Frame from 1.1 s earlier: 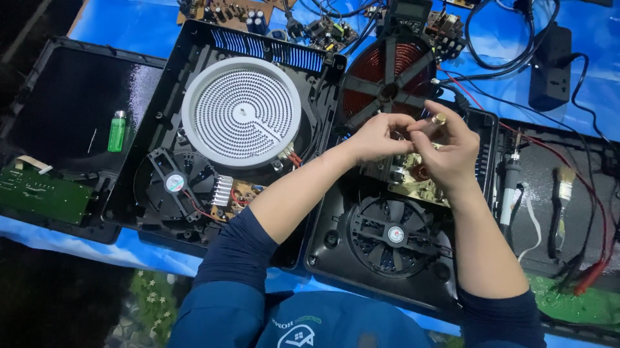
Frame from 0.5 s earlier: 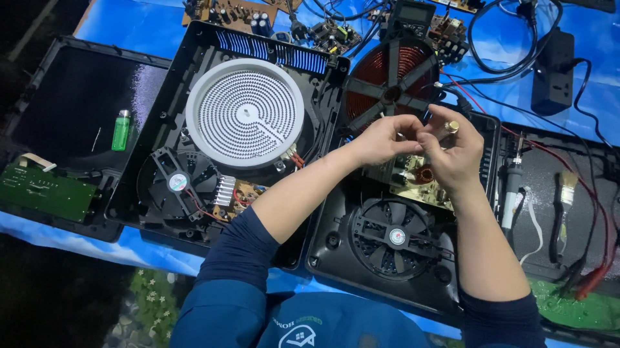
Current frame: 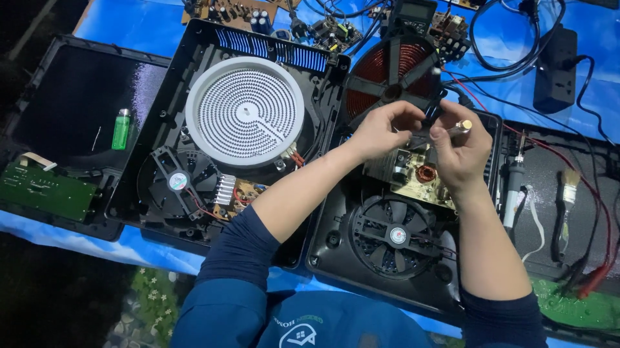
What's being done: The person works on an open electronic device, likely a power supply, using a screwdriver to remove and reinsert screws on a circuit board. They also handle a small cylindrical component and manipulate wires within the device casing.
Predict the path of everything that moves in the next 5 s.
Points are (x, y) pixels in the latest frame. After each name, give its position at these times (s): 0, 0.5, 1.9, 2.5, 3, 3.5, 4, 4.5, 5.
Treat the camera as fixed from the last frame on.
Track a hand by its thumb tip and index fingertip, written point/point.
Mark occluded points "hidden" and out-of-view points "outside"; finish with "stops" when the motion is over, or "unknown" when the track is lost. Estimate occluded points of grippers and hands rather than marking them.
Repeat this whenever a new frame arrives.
clear-handled screwdriver with gold cap: (452, 131) (451, 132) (475, 125) (474, 126) (474, 124) (472, 126) (445, 137) (443, 136) (436, 129)
left hand: (410, 134)/(425, 115) (399, 156)/(413, 148) (423, 155)/(420, 152) (419, 158)/(412, 153) (430, 154)/(416, 152) (408, 154)/(425, 127) (419, 155)/(423, 148) (417, 152)/(422, 146) (414, 149)/(417, 140)
right hand: (432, 124)/(442, 102) (432, 126)/(440, 104) (457, 115)/(463, 101) (458, 114)/(464, 102) (457, 114)/(462, 101) (455, 116)/(460, 101) (425, 130)/(432, 114) (424, 127)/(430, 111) (418, 129)/(447, 101)

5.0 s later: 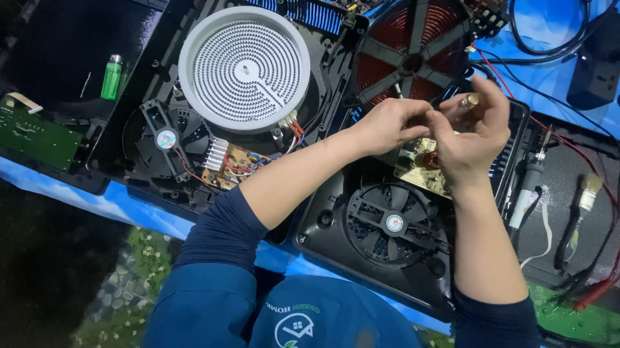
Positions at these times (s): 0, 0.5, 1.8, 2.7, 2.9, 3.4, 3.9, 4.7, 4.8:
clear-handled screwdriver with gold cap: (455, 110) (442, 116) (457, 116) (451, 119) (458, 117) (443, 107) (448, 107) (444, 108) (443, 107)
left hand: (427, 132)/(432, 122) (423, 138)/(418, 130) (433, 133)/(447, 123) (427, 139)/(420, 131) (429, 137)/(432, 135) (428, 133)/(436, 128) (430, 137)/(441, 123) (409, 143)/(417, 134) (411, 140)/(409, 136)
right hand: (435, 109)/(474, 78) (432, 111)/(453, 95) (464, 105)/(494, 81) (444, 115)/(457, 100) (454, 109)/(489, 80) (450, 105)/(466, 79) (448, 107)/(474, 72) (431, 111)/(461, 68) (432, 110)/(460, 67)

